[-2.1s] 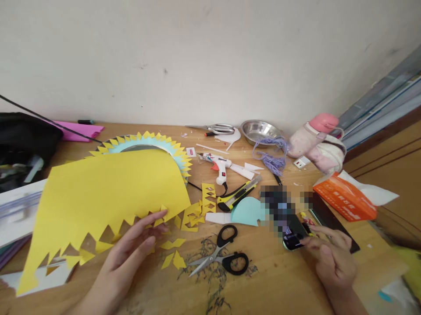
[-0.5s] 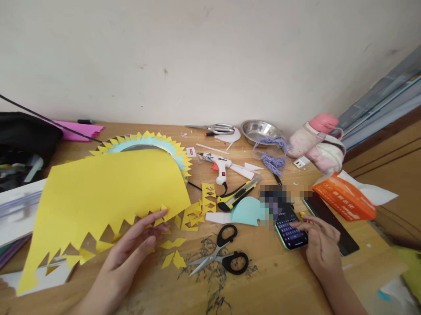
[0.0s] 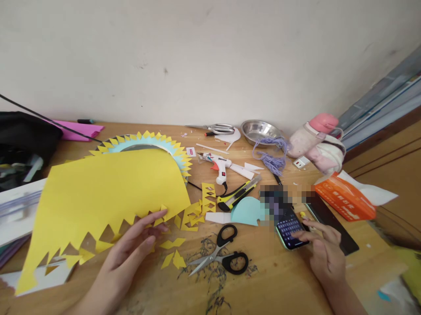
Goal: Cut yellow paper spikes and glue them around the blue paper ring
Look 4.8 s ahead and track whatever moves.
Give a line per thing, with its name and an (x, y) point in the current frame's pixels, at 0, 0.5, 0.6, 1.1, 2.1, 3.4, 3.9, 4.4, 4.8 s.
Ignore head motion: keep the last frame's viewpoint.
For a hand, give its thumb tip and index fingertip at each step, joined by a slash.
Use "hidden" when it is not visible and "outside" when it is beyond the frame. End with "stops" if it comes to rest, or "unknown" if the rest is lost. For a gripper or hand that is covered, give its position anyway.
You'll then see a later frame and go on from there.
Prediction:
right hand: (315, 238)/(297, 240) (311, 239)/(296, 237) (306, 239)/(292, 235) (299, 240)/(286, 231) (323, 235)/(307, 235) (306, 236)/(294, 237) (317, 236)/(303, 239) (301, 237)/(288, 232) (308, 237)/(295, 235)

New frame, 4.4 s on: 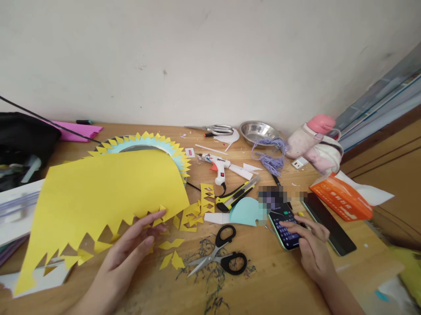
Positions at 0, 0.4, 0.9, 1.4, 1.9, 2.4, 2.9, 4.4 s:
right hand: (299, 238)/(286, 232) (305, 237)/(293, 235) (319, 237)/(305, 239) (302, 236)/(288, 235) (303, 238)/(291, 238) (304, 234)/(290, 231) (310, 229)/(296, 226) (304, 236)/(292, 235)

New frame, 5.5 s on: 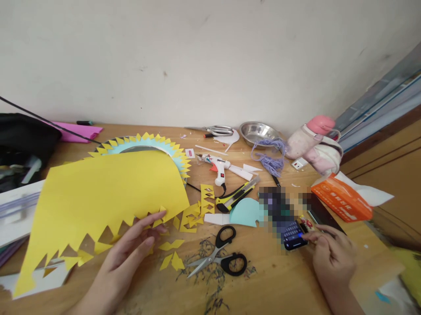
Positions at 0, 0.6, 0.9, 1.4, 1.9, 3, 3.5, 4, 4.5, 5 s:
right hand: (318, 235)/(305, 239) (287, 234)/(277, 225) (294, 231)/(283, 222) (303, 229)/(292, 224) (306, 230)/(294, 228) (298, 229)/(289, 220) (322, 239)/(308, 242) (317, 241)/(304, 245) (314, 233)/(302, 232) (303, 229)/(294, 223)

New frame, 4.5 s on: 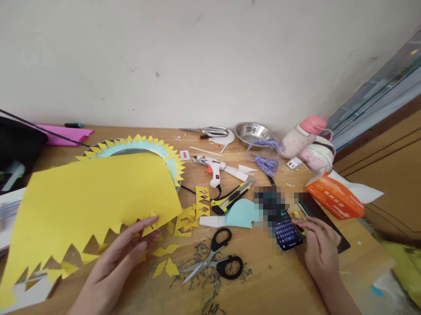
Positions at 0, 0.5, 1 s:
right hand: (309, 233)/(297, 232) (298, 229)/(289, 223) (293, 235)/(282, 227)

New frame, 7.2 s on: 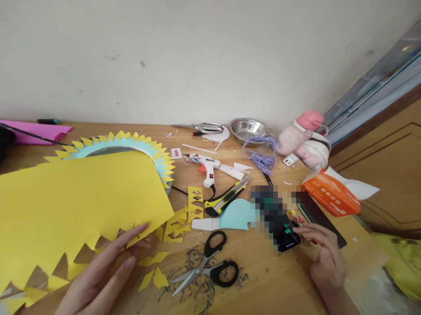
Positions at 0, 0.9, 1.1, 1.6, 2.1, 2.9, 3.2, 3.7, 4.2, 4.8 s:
right hand: (321, 247)/(301, 239) (296, 240)/(285, 235) (293, 236)/(284, 229) (300, 232)/(288, 230) (299, 217)/(286, 218) (301, 225)/(288, 226) (303, 226)/(290, 228) (311, 242)/(296, 246) (307, 240)/(292, 238) (295, 229)/(282, 223)

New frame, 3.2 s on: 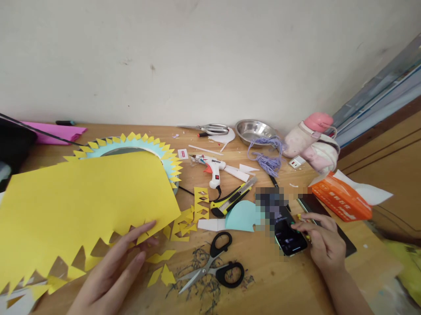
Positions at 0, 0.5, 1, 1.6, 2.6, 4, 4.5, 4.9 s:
right hand: (310, 230)/(297, 232) (320, 247)/(304, 250) (315, 244)/(299, 242) (303, 233)/(289, 227) (311, 236)/(296, 232) (313, 234)/(297, 230) (304, 232)/(292, 228) (324, 237)/(309, 247)

